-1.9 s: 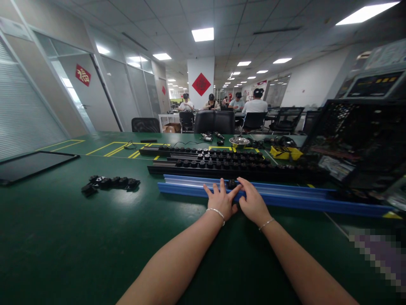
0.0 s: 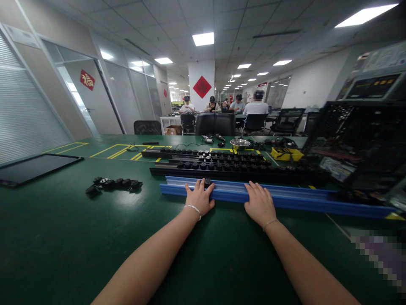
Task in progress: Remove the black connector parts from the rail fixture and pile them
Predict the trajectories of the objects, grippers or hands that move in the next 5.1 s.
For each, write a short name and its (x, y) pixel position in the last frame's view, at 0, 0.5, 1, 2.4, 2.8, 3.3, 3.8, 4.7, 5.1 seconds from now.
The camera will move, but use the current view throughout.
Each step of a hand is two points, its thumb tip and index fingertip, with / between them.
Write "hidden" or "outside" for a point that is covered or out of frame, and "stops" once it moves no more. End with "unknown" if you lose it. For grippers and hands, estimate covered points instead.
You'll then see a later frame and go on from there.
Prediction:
small black connector: (207, 183) (200, 182) (193, 181) (169, 180) (160, 179) (108, 190) (109, 195) stops
left hand: (215, 201)/(214, 184) (206, 199)/(206, 183) (199, 198)/(200, 182) (176, 193)/(176, 180) (166, 191)/(166, 179) (122, 193)/(117, 185) (146, 181)/(137, 171) (198, 195)/(195, 181) (197, 194)/(195, 182)
right hand: (250, 200)/(246, 185) (251, 200)/(246, 185) (251, 200)/(246, 185) (251, 200)/(246, 185) (251, 200)/(246, 185) (250, 200)/(246, 185) (250, 199)/(246, 185) (322, 194)/(339, 193) (323, 194)/(340, 193)

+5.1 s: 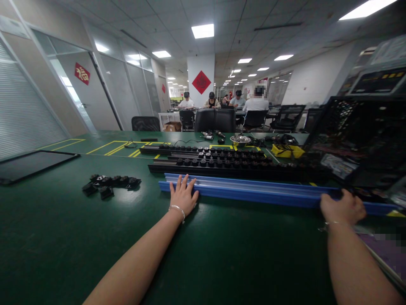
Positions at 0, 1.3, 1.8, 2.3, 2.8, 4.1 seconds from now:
small black connector: (335, 195) (327, 193) (316, 191) (306, 189) (295, 188) (277, 187)
right hand: (326, 191)/(342, 190) (317, 190)/(324, 191) unknown

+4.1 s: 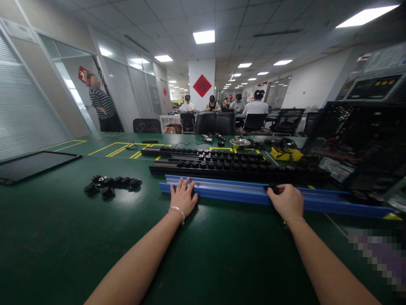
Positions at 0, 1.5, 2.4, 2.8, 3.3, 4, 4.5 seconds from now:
small black connector: (275, 189) (255, 187) (244, 186) (240, 186) (237, 185) (232, 185) (228, 184)
right hand: (269, 188)/(277, 190) (252, 188)/(258, 188) (247, 189)/(248, 187) (244, 190)/(244, 186) (242, 190)/(240, 185) (240, 193)/(237, 182) (242, 197)/(235, 181)

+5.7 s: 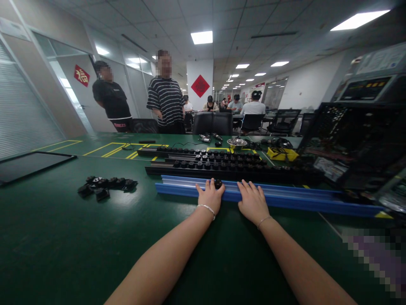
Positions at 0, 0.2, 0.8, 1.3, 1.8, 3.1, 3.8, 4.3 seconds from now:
small black connector: (218, 184) (212, 183) (205, 182) (198, 181) (191, 181) (166, 178) (136, 178) (93, 193)
left hand: (219, 193)/(224, 185) (212, 192)/(218, 185) (204, 193)/(211, 184) (197, 193)/(203, 183) (189, 193)/(197, 181) (165, 191)/(172, 179) (139, 189)/(143, 178) (115, 197)/(114, 191)

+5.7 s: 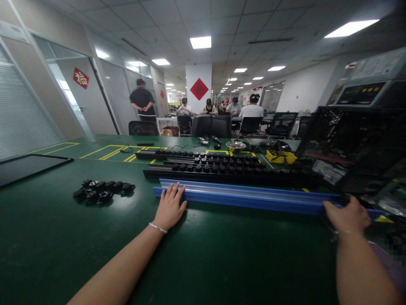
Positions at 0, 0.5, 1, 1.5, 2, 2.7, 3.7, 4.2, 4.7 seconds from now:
small black connector: (343, 201) (336, 201) (326, 200) (315, 198) (303, 196) (286, 195) (261, 193) (253, 191) (245, 191)
right hand: (327, 198)/(347, 198) (327, 197)/(338, 201) (316, 194)/(327, 198) (307, 195)/(317, 197) (293, 194)/(299, 197) (278, 193)/(284, 196) (256, 192)/(263, 195) (251, 192)/(255, 193) (246, 193)/(248, 190)

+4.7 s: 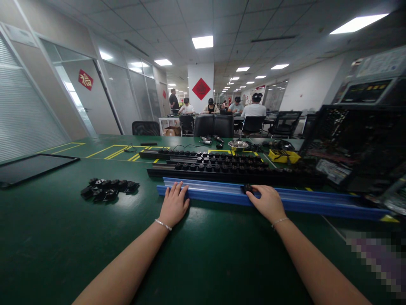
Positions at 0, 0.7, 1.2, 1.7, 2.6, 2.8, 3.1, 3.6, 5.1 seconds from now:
small black connector: (247, 189) (235, 188) (231, 187) (225, 187) (219, 186) (215, 186) (207, 185) (198, 184) (183, 181)
right hand: (249, 192)/(250, 189) (239, 196)/(240, 193) (234, 198)/(235, 193) (230, 199)/(229, 191) (234, 204)/(228, 187) stops

